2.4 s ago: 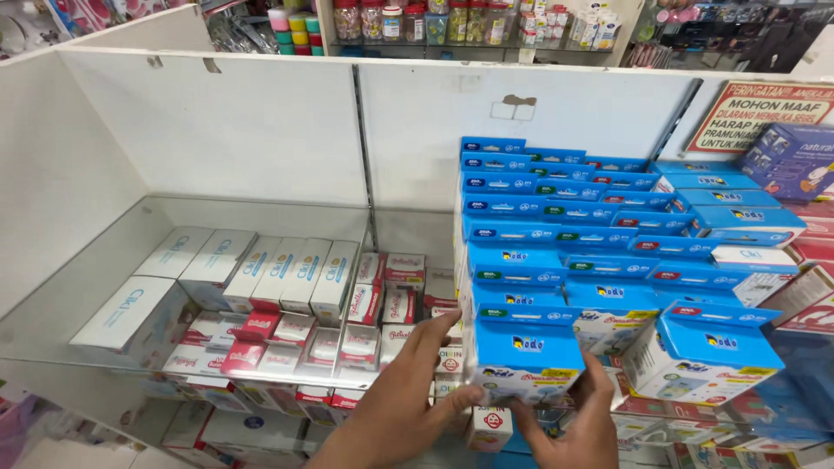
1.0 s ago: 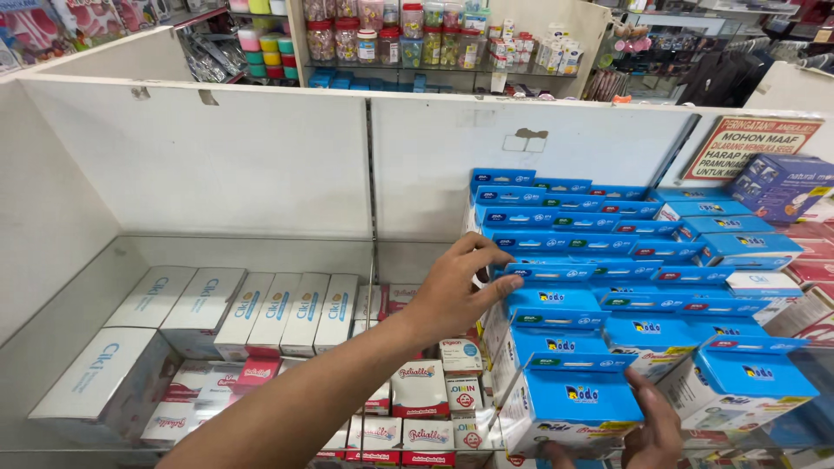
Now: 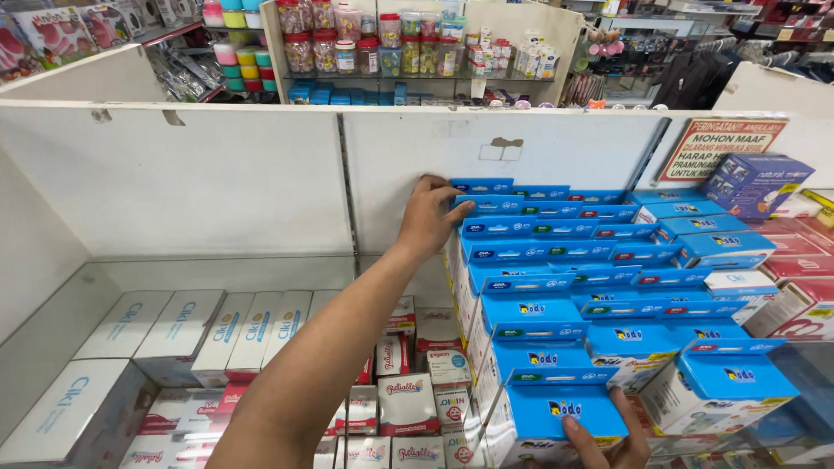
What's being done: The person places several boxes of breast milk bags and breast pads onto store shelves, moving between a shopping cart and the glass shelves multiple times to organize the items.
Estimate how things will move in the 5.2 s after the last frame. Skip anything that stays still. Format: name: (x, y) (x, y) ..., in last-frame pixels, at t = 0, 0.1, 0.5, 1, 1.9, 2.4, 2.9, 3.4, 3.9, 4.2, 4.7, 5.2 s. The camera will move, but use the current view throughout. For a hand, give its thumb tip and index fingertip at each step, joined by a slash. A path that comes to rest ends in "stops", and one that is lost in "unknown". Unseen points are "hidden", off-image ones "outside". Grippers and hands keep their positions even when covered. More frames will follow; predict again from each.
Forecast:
blue Dodo breast milk bag box: (560, 419) (562, 419) (559, 417) (555, 416) (558, 415) (556, 409) (529, 389) (519, 351) (506, 326) (511, 325) (564, 335) (564, 335)
pair of blue Dodo boxes: (485, 198) (486, 198) (485, 198) (481, 204) (443, 237) (398, 243) (409, 239) (410, 238) (414, 238) (414, 237) (415, 245) (415, 245)
left hand: (473, 202)/(464, 194) (473, 202)/(464, 194) (475, 204)/(468, 198) (471, 209)/(470, 200) (436, 205)/(430, 219) (382, 206)/(364, 188) (404, 242)/(369, 223) (402, 240)/(369, 224) (405, 238)/(374, 223) (409, 241)/(398, 226) (402, 293)/(363, 235) (510, 435)/(535, 401)
right hand: (536, 451)/(567, 422) (537, 453)/(570, 423) (537, 449)/(571, 421) (562, 421)/(608, 391) (567, 420)/(610, 389) (565, 413)/(612, 384) (512, 432)/(536, 390) (499, 395)/(518, 342) (492, 369)/(500, 323) (520, 356)/(499, 321) (519, 433)/(555, 396) (692, 454)/(814, 446)

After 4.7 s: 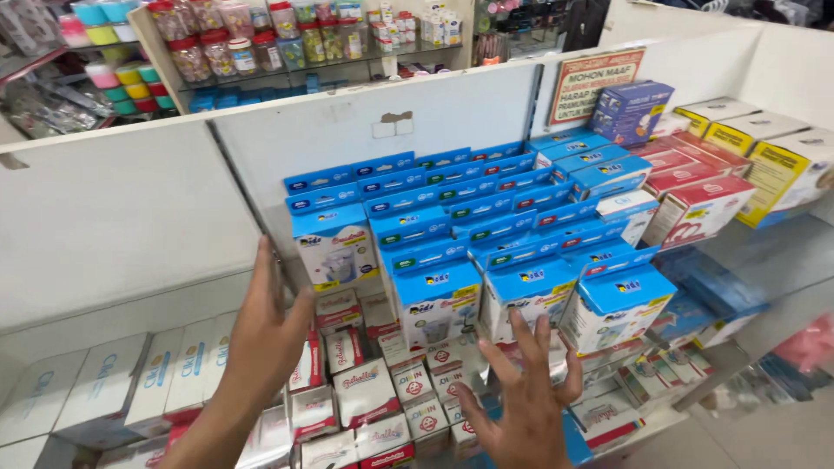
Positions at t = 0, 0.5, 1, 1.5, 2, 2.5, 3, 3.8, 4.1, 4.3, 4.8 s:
blue Dodo breast milk bag box: (530, 293) (530, 293) (530, 293) (530, 293) (545, 300) (528, 318) (450, 332) (451, 327) stops
blue Dodo breast milk bag box: (619, 301) (619, 301) (625, 305) (605, 337) (644, 317) (639, 318) (532, 310) (523, 301) stops
left hand: (309, 287)/(261, 239) (443, 393)/(458, 356) (459, 369)/(448, 331) (527, 401)/(516, 350) (539, 331)/(524, 294) (525, 344)/(505, 320) (443, 357)/(421, 326) (472, 362)/(415, 312) (474, 361)/(409, 306) (478, 366)/(401, 311) outside
right hand: (457, 389)/(480, 346) (608, 363)/(696, 328) (591, 360)/(666, 305) (576, 390)/(649, 330) (605, 362)/(687, 315) (603, 369)/(683, 315) (539, 357)/(570, 308) (577, 318)/(598, 272) (578, 318)/(598, 272) (597, 329)/(634, 280) outside

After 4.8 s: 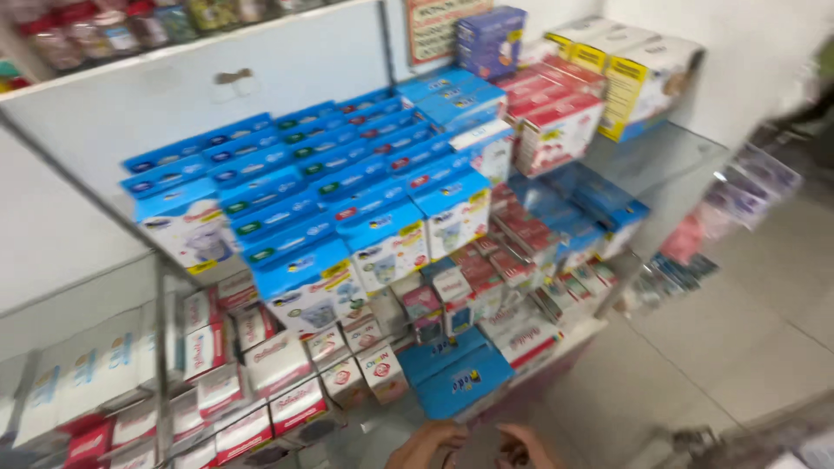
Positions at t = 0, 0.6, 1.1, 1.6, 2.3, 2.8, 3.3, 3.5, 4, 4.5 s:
white and blue Ciki box: hidden outside outside outside outside outside (647, 451) (596, 413) (581, 231) (517, 183)
left hand: (462, 446)/(473, 428) outside outside outside outside unknown
right hand: (499, 458)/(497, 423) outside outside outside outside unknown

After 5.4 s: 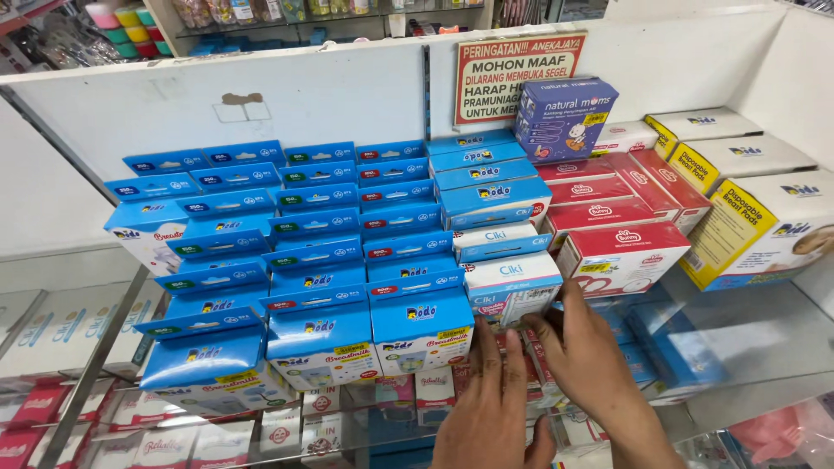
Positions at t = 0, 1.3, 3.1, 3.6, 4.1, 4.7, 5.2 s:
white and blue Ciki box: (512, 287) (534, 286) stops
white and blue Ciki box: hidden outside outside outside outside outside (570, 339)
left hand: (550, 418)/(514, 332) outside outside unknown
right hand: (534, 319)/(544, 280) outside outside unknown

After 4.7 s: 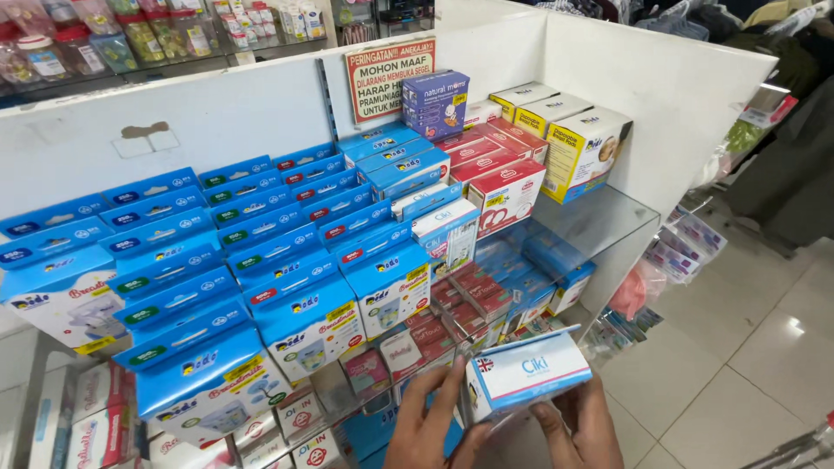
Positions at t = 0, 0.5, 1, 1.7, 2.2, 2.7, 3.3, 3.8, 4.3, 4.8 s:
white and blue Ciki box: (526, 374) (483, 257) (468, 255) (460, 253) stops
left hand: (486, 425)/(462, 360) (489, 337)/(454, 283) (483, 334)/(444, 279) (478, 442)/(460, 368) outside outside outside outside outside outside
right hand: (540, 404)/(559, 357) (501, 279)/(501, 250) (484, 281)/(486, 256) (514, 342)/(550, 289) outside outside outside outside outside outside

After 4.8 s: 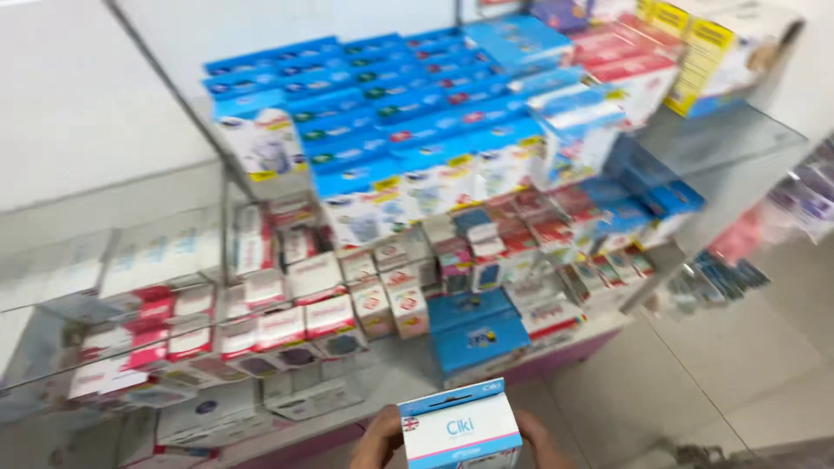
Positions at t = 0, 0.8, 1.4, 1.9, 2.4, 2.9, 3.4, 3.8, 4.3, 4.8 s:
white and blue Ciki box: (459, 430) (200, 199) (233, 142) (205, 148) hidden hidden hidden hidden hidden hidden
white and blue Ciki box: outside outside outside outside outside outside outside outside outside (585, 445)
left hand: (425, 460)/(426, 413) (182, 234)/(177, 205) (229, 177)/(220, 159) (188, 186)/(192, 151) (541, 458)/(547, 461) outside outside outside outside outside/(563, 405)
right hand: outside/(472, 422) (232, 249)/(248, 187) (214, 218)/(243, 153) (220, 305)/(219, 243) outside outside outside outside outside outside/(621, 452)

